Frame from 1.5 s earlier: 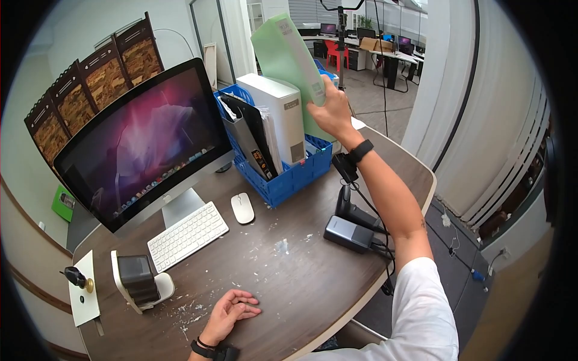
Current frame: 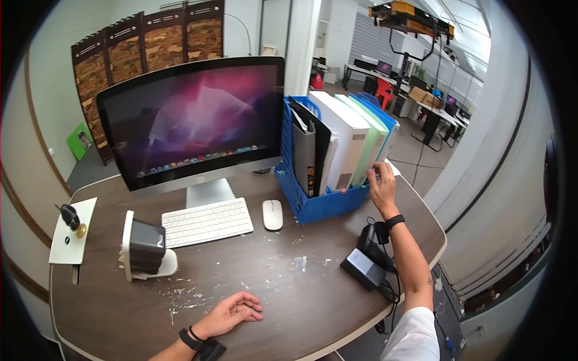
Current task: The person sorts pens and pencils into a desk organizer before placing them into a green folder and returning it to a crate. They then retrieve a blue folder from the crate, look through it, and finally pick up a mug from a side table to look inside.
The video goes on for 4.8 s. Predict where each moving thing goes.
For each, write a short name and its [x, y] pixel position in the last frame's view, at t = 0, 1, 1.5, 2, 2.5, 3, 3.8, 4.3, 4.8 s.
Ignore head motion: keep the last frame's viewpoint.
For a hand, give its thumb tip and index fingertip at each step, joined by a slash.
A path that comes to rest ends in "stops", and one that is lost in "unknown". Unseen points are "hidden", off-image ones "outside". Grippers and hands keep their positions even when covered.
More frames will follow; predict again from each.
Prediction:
blue folder with papers: [383, 126] [387, 105] [355, 168] [142, 333] [233, 301] [283, 295] [266, 302] [144, 328] [198, 307]
left hand: [251, 310]/[258, 302] [251, 310]/[258, 303] [238, 298]/[251, 288] [159, 297]/[194, 282] [198, 288]/[221, 288] [210, 285]/[227, 276] [216, 294]/[233, 286] [186, 303]/[195, 278] [180, 307]/[191, 293]
right hand: [370, 170]/[374, 167] [391, 138]/[397, 144] [445, 180]/[444, 160] [278, 252]/[260, 252] [275, 262]/[256, 267] [296, 262]/[267, 264] [300, 264]/[275, 265] [265, 277]/[264, 257] [290, 303]/[293, 261]

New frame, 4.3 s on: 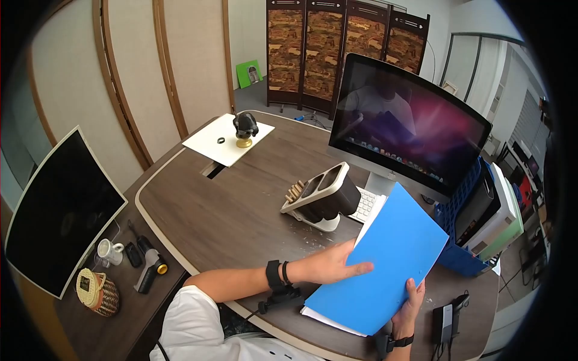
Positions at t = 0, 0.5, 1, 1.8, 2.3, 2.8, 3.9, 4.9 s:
blue folder with papers: [381, 262] [418, 266] hidden [526, 220] [522, 229] [516, 233] stops
left hand: [372, 262]/[377, 248] [348, 262]/[353, 256] [346, 290]/[348, 291] [347, 283]/[350, 284] [346, 284]/[347, 285] [307, 288]/[305, 281] [249, 143]/[239, 132] [247, 144]/[238, 136]
right hand: [411, 279]/[413, 265] [421, 305]/[440, 277] unknown

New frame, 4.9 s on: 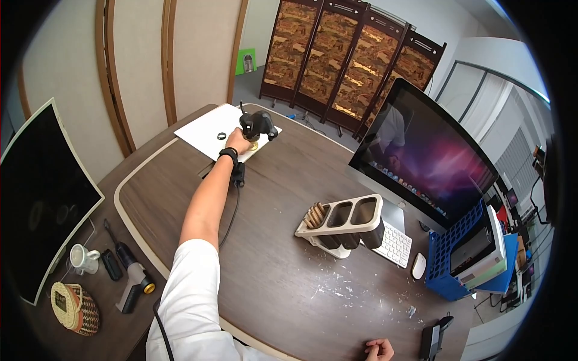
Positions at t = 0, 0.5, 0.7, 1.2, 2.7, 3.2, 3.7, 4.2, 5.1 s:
white mug: [83, 259] [83, 259] [83, 259] [83, 259] [83, 259] [83, 258] [83, 257] [83, 253] [75, 238]
left hand: [252, 145]/[241, 133] [255, 143]/[247, 134] [254, 144]/[248, 132] [254, 140]/[238, 134] [72, 287]/[58, 286] [89, 263]/[81, 255] [90, 249]/[95, 250] [91, 237]/[97, 239] [78, 244]/[87, 248]
right hand: [376, 344]/[369, 345] [375, 343]/[369, 344] [375, 343]/[368, 344] [374, 342]/[368, 344] [315, 344]/[308, 336] [315, 342]/[308, 334] stops

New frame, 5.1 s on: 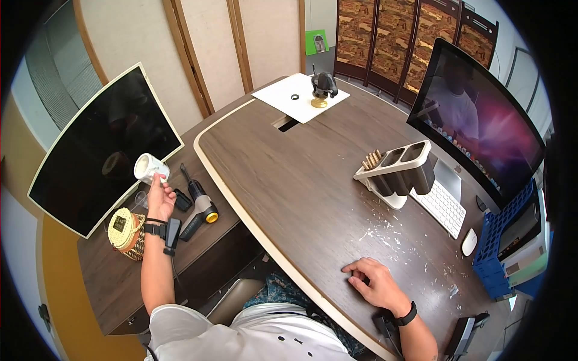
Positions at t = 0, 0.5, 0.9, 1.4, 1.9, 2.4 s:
white mug: [151, 169] [258, 163] [356, 242] [357, 252] [350, 238] [359, 262]
left hand: [153, 172]/[161, 177] [244, 190]/[257, 208] [334, 258]/[328, 268] [331, 255]/[318, 258] [323, 240]/[315, 237] [339, 246]/[325, 253]
right hand: [352, 280]/[346, 271] [353, 280]/[349, 271] [366, 271]/[377, 235] [364, 269]/[366, 249] [364, 272]/[365, 252] [365, 272]/[366, 245]

